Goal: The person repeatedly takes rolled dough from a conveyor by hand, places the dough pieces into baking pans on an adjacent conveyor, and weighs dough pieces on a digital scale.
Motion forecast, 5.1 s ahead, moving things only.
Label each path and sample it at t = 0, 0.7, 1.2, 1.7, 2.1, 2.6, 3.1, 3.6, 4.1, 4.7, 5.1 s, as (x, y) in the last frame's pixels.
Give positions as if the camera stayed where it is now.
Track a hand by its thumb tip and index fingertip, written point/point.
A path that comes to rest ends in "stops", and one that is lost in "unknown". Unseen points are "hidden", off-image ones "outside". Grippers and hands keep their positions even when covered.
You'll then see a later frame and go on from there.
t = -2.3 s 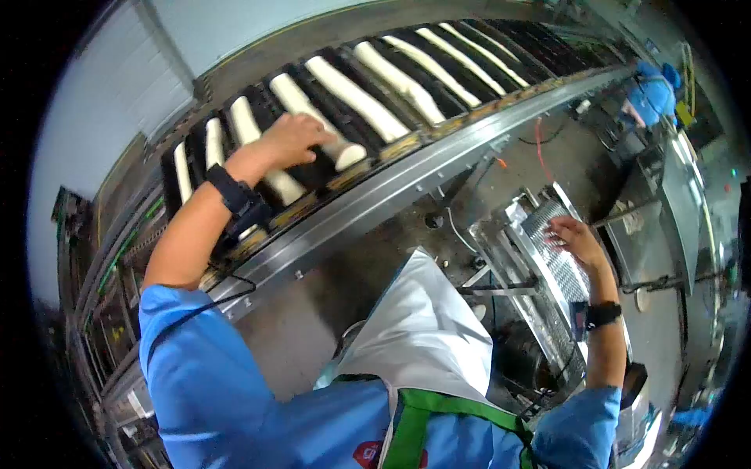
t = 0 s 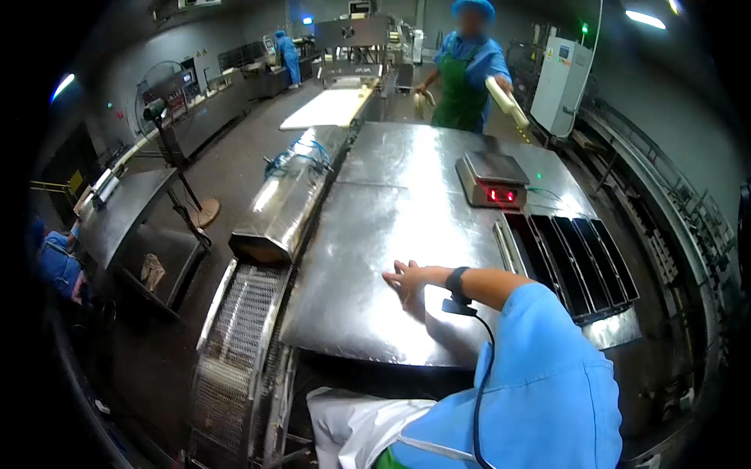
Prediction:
rolled dough log: hidden (260, 268) (260, 268) (255, 266) (320, 208) (426, 260) (451, 232) (499, 157) (515, 166) stops
rolled dough log: hidden hidden hidden hidden hidden hidden (312, 218) (312, 218) (312, 218) (312, 218) (285, 254)

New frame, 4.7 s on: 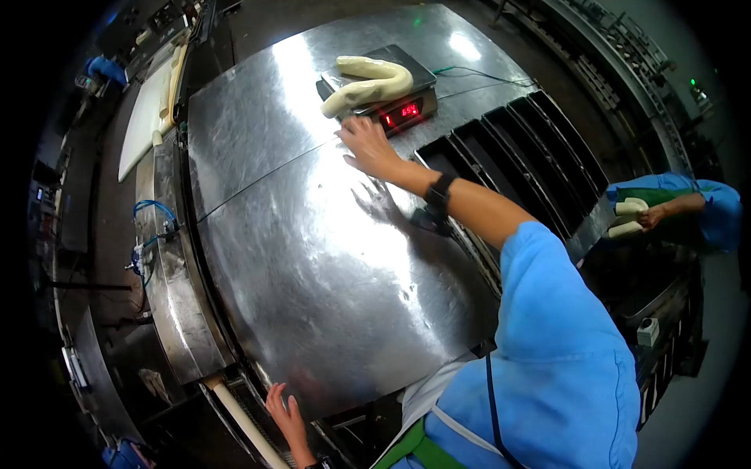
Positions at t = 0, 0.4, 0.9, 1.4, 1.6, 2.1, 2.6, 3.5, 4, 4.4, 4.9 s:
rolled dough log: (387, 82) (392, 83) (369, 186) (349, 295) (329, 306) (353, 297) stops
rolled dough log: (249, 427) (246, 417) (265, 457) outside outside outside (329, 342) (350, 75) (344, 73) (290, 209) (286, 291)
rolled dough log: hidden hidden hidden hidden hidden hidden hidden (230, 393) (230, 393) (231, 423) (239, 435)
left hand: (291, 399)/(283, 389) (265, 415)/(243, 417) unknown
right hand: (346, 157)/(338, 139) (338, 108)/(336, 107) unknown

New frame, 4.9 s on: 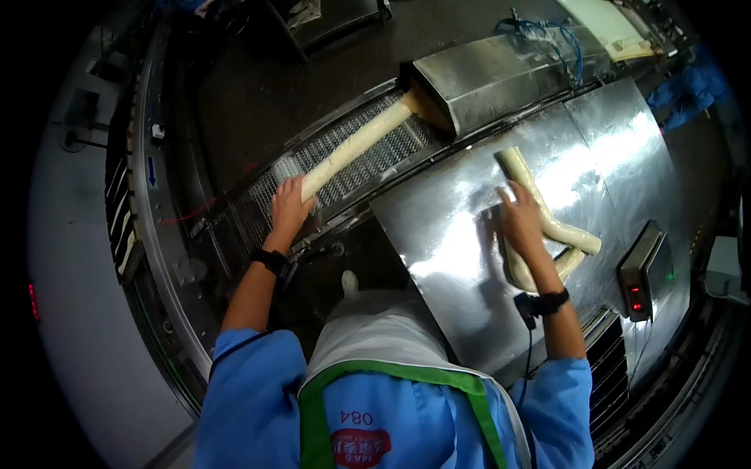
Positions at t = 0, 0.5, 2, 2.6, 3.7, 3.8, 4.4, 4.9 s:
rolled dough log: (520, 276) (520, 276) (512, 220) (517, 228) hidden hidden (91, 189) (137, 191)
rolled dough log: (356, 144) (300, 176) (490, 229) (496, 230) (383, 198) (305, 195) (86, 204) (135, 210)
rolled dough log: hidden (418, 119) (350, 148) (337, 145) (123, 250) (129, 247) (141, 244) (135, 248)
left hand: (311, 200)/(300, 175) (263, 224)/(259, 203) (389, 164)/(389, 134) (288, 192)/(287, 171) (132, 233)/(135, 228) (144, 230)/(146, 228) (152, 228)/(155, 236) (155, 233)/(148, 241)
right hand: (508, 212)/(501, 187) (357, 141)/(355, 136) (537, 298)/(548, 271) (517, 316)/(533, 300) (384, 169)/(411, 150) (343, 156)/(376, 137) (80, 192)/(85, 185) (161, 168)/(158, 161)

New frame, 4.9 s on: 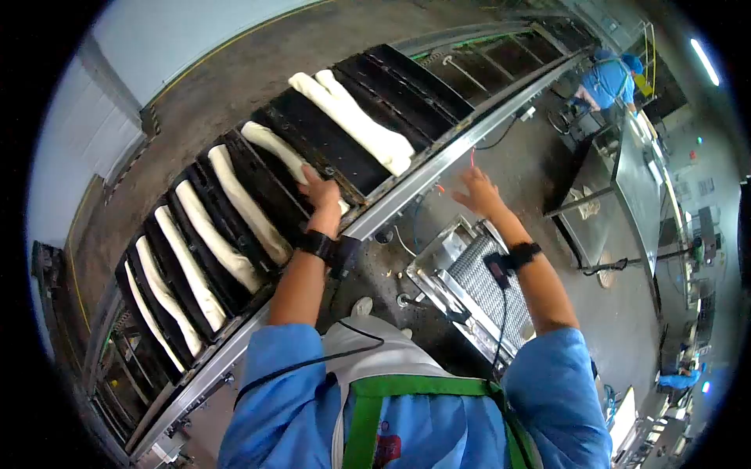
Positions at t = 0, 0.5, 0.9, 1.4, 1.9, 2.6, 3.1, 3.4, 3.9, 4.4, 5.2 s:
rolled dough log: outside outside outside outside outside outside (541, 404) (546, 403) (543, 404) (619, 267) (398, 91)
rolled dough log: (346, 120) (357, 115) (337, 131) (342, 126) (346, 124) hidden hidden hidden (325, 129) stops
rolled dough log: (289, 158) (320, 150) stops
rolled dough log: (545, 414) (545, 414) (537, 293) (597, 149) (584, 92) (639, 368) (596, 423) stops
rolled dough log: hidden hidden hidden hidden hidden (599, 301) (599, 301) (600, 296) (615, 258) (606, 101) (408, 69)
left hand: (326, 185)/(302, 166) (388, 132)/(390, 121) (356, 165)/(350, 167) (392, 172)/(386, 169) (391, 170)/(387, 171) (444, 179)/(438, 170) (469, 177)/(465, 163) (522, 245)/(534, 232) (561, 219)/(556, 229) (551, 76)/(548, 72) (392, 131)/(373, 117)
right hand: (455, 197)/(459, 179) (551, 357)/(561, 340) (562, 325)/(568, 313) (593, 157)/(583, 150) (569, 86)/(553, 83) (664, 376)/(656, 374) (546, 416)/(548, 417) (548, 417)/(550, 416) (535, 413)/(539, 410) (623, 281)/(616, 278) (413, 124)/(405, 106)

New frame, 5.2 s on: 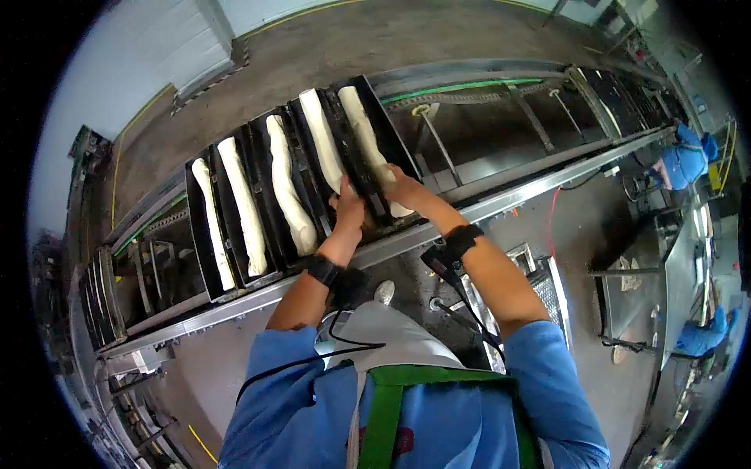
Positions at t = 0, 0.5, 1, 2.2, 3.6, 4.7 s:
rolled dough log: (370, 147) (380, 165) (380, 165) hidden hidden hidden
rolled dough log: hidden hidden (557, 340) (469, 458) (487, 467) outside
rolled dough log: hidden hidden (611, 387) (594, 400) (642, 384) (711, 194)
left hand: (360, 200)/(343, 176) (357, 191)/(348, 175) (289, 140)/(290, 143) (583, 363)/(595, 361) (639, 373)/(635, 369) (716, 190)/(714, 185)
right hand: (388, 197)/(387, 165) (449, 225)/(441, 206) (559, 297)/(563, 281) outside outside (530, 453)/(533, 463)

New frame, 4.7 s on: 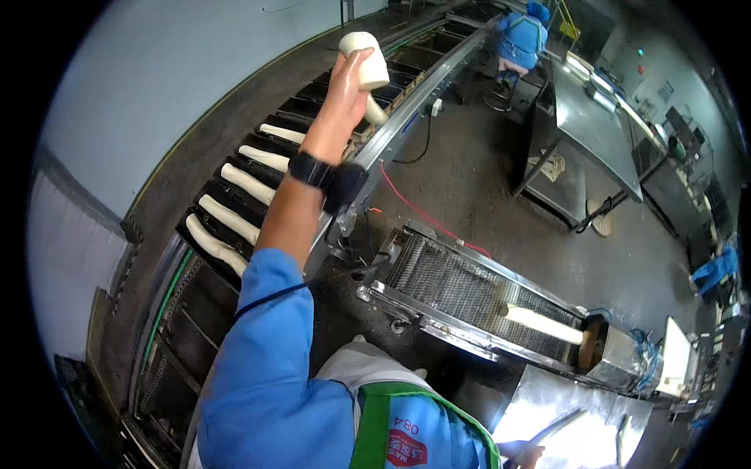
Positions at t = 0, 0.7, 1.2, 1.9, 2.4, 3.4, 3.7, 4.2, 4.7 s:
rolled dough log: (552, 430) (551, 422) (550, 420) (505, 343) (408, 200) (267, 182) stops
rolled dough log: (366, 70) (307, 134) (307, 134) (229, 211) (223, 235) (232, 249) stops
rolled dough log: (543, 324) (517, 302) (499, 279) (214, 213) (214, 213) (231, 201) (235, 189) (242, 183) (251, 177)
rolled dough log: hidden hidden (560, 335) (560, 335) (544, 304) (510, 246) (502, 202) (339, 107) (292, 153)
left hand: (368, 50)/(369, 45) (469, 286)/(480, 272) (488, 270)/(488, 275) (251, 200)/(249, 200) (251, 249)/(255, 246) (269, 224)/(256, 219) (274, 228)/(263, 219) (280, 224)/(272, 216) (283, 219)/(276, 212)
right hand: (528, 429)/(546, 426) (525, 440)/(542, 437) (526, 429)/(542, 426) (555, 398)/(564, 391) (421, 232)/(421, 197) (493, 248)/(493, 229) (478, 183)/(479, 169) (358, 109)/(362, 89) (480, 218)/(478, 200)

